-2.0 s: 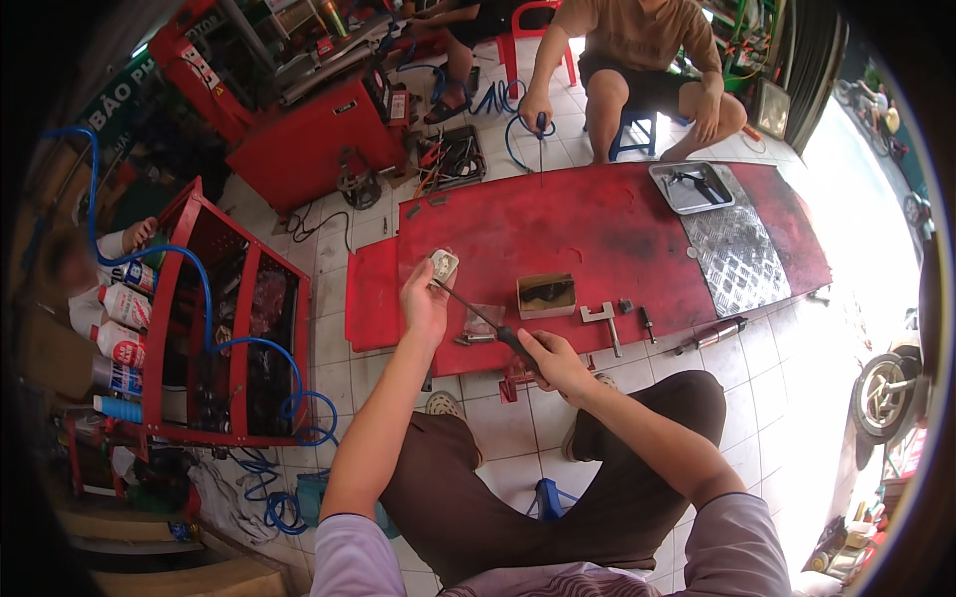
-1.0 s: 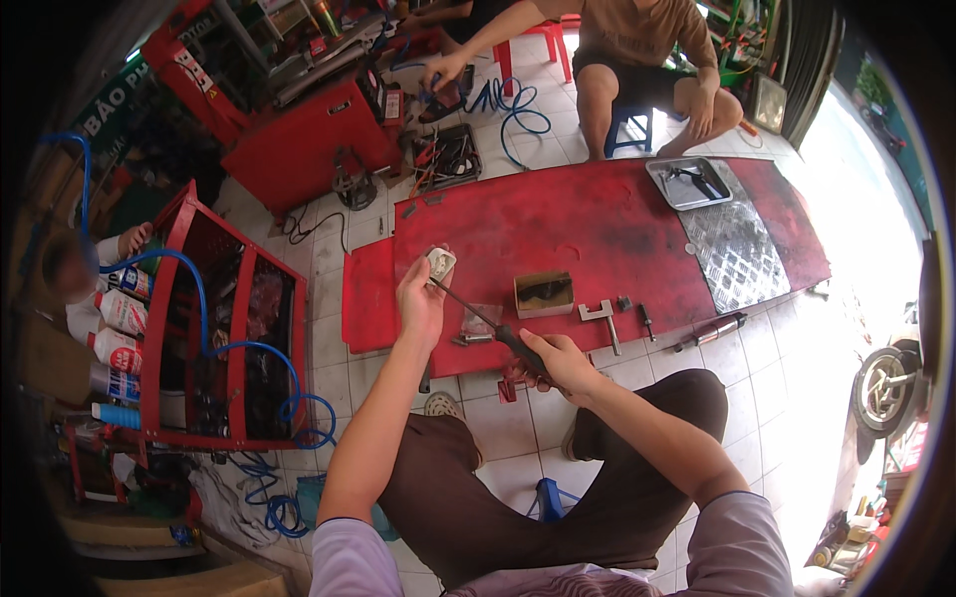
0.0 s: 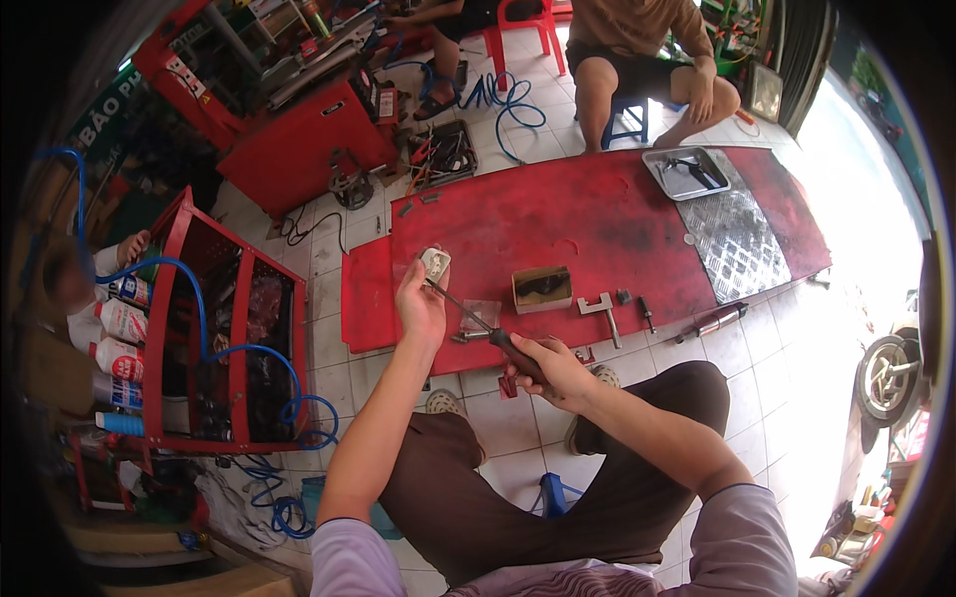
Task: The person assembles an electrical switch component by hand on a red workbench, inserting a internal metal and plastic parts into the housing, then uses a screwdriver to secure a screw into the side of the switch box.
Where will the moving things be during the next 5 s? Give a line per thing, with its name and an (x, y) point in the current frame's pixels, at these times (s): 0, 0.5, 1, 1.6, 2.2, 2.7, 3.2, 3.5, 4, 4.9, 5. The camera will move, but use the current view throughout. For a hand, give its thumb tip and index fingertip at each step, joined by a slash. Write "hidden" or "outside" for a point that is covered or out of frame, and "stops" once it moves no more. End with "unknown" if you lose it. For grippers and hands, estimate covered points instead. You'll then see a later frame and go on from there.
white plastic switch box: (435, 264) (442, 268) (450, 261) (445, 270) (440, 264) (448, 266) (454, 267) (471, 258) (456, 264) (425, 283) (425, 282)
long black-handled screwdriver: (490, 330) (501, 320) (507, 321) (504, 328) (499, 322) (505, 325) (507, 328) (535, 309) (514, 331) (479, 332) (480, 333)
left hand: (417, 259)/(427, 248) (425, 260)/(433, 252) (435, 254)/(440, 245) (428, 263)/(434, 252) (424, 258)/(430, 248) (431, 258)/(438, 248) (437, 260)/(443, 251) (455, 248)/(460, 239) (436, 257)/(444, 249) (398, 265)/(420, 266) (399, 265)/(421, 266)
right hand: (516, 336)/(517, 353) (533, 343)/(545, 332) (537, 333)/(532, 340) (534, 332)/(528, 344) (528, 339)/(533, 335) (528, 343)/(535, 332) (525, 342)/(525, 344) (558, 331)/(573, 318) (541, 340)/(535, 355) (500, 349)/(509, 337) (500, 347)/(510, 335)

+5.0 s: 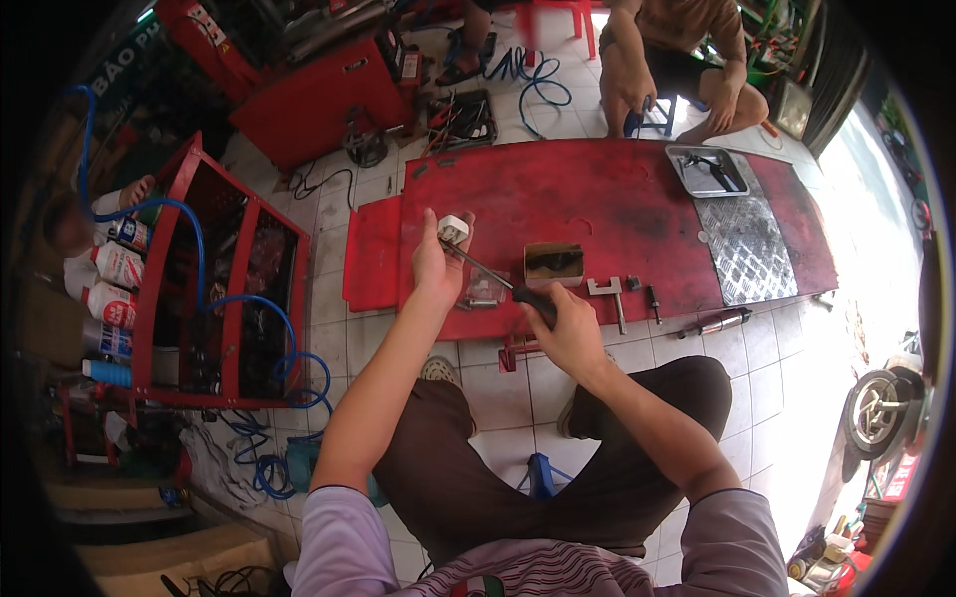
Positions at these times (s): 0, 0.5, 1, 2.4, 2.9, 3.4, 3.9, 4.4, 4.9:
white plastic switch box: (453, 230) (446, 225) (445, 218) (465, 214) (459, 221) (471, 227) (473, 222) (474, 219) (445, 214)
long black-handled screwdriver: (509, 288) (511, 279) (511, 280) (515, 289) (536, 274) (544, 268) (544, 271) (547, 271) (554, 245)
left hand: (428, 207)/(450, 213) (425, 210)/(452, 207) (419, 197)/(443, 199) (442, 195)/(458, 194) (427, 195)/(455, 202) (444, 197)/(470, 208) (457, 197)/(473, 203) (455, 191)/(479, 199) (426, 192)/(447, 195)
right hand: (530, 305)/(541, 294) (532, 296)/(543, 285) (532, 299)/(544, 291) (534, 307)/(532, 312) (558, 304)/(570, 284) (567, 295)/(575, 275) (564, 291)/(568, 274) (574, 282)/(563, 285) (577, 267)/(572, 259)

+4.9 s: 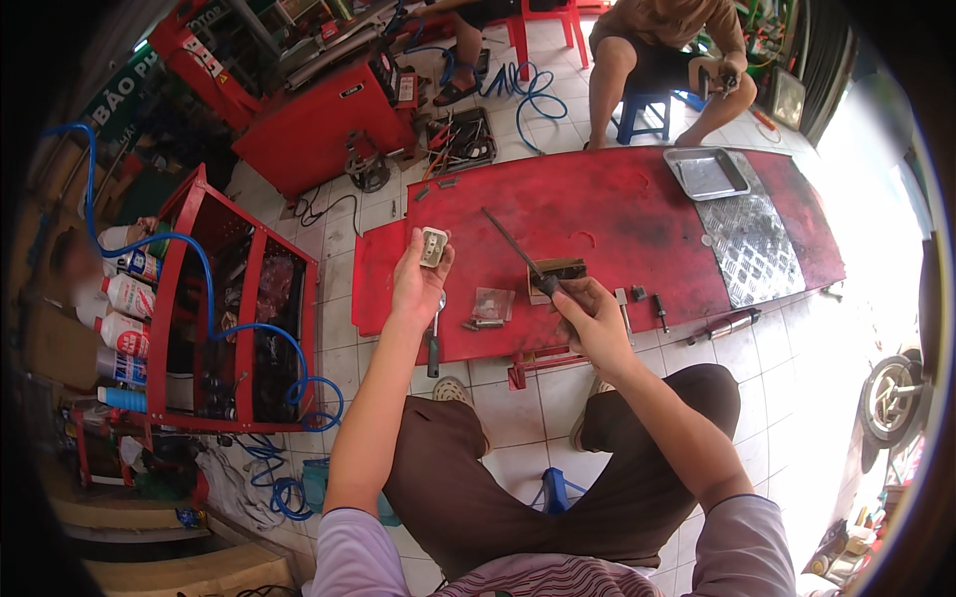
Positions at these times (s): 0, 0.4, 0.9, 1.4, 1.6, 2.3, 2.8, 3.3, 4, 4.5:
white plastic switch box: (433, 248) (441, 243) (484, 253) (535, 295) (536, 297) (558, 291) (556, 294) (556, 290) (561, 284) (559, 279)
long black-handled screwdriver: (538, 273) (544, 267) (590, 256) (577, 269) (572, 277) (586, 279) (580, 280) (584, 276) (595, 264) (597, 263)
left hand: (413, 229)/(434, 229) (425, 228)/(444, 228) (470, 241)/(487, 240) (534, 307)/(530, 278) (533, 310)/(532, 278) (558, 301)/(555, 268) (559, 308)/(553, 258) (559, 307)/(552, 246) (558, 301)/(561, 260) (549, 286)/(549, 259)
right hand: (560, 294)/(557, 286) (567, 286)/(563, 282) (587, 279)/(584, 275) (548, 314)/(555, 278) (546, 316)/(554, 282) (570, 310)/(581, 273) (571, 314)/(580, 283) (567, 314)/(578, 269) (575, 294)/(580, 274) (571, 294)/(582, 270)

